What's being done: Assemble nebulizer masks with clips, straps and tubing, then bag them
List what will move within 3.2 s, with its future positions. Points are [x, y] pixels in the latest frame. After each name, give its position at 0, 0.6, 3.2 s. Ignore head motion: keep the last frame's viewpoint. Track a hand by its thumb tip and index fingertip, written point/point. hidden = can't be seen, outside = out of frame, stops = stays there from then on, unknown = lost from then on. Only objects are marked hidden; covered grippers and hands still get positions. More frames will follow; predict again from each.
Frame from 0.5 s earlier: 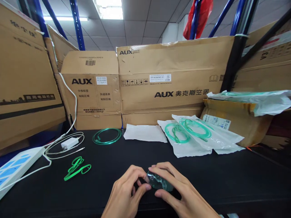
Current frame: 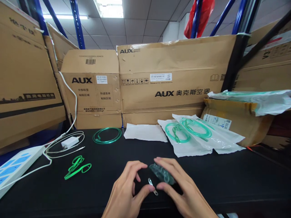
clear green nebulizer mask: [162, 174] [139, 158] [120, 142]
white bag with green mask and tubing: [182, 138] [182, 138] [164, 137]
left hand: [150, 183]/[149, 171] [122, 187]/[125, 171] unknown
right hand: [160, 181]/[154, 161] [145, 164]/[137, 156] [181, 141]/[165, 139]

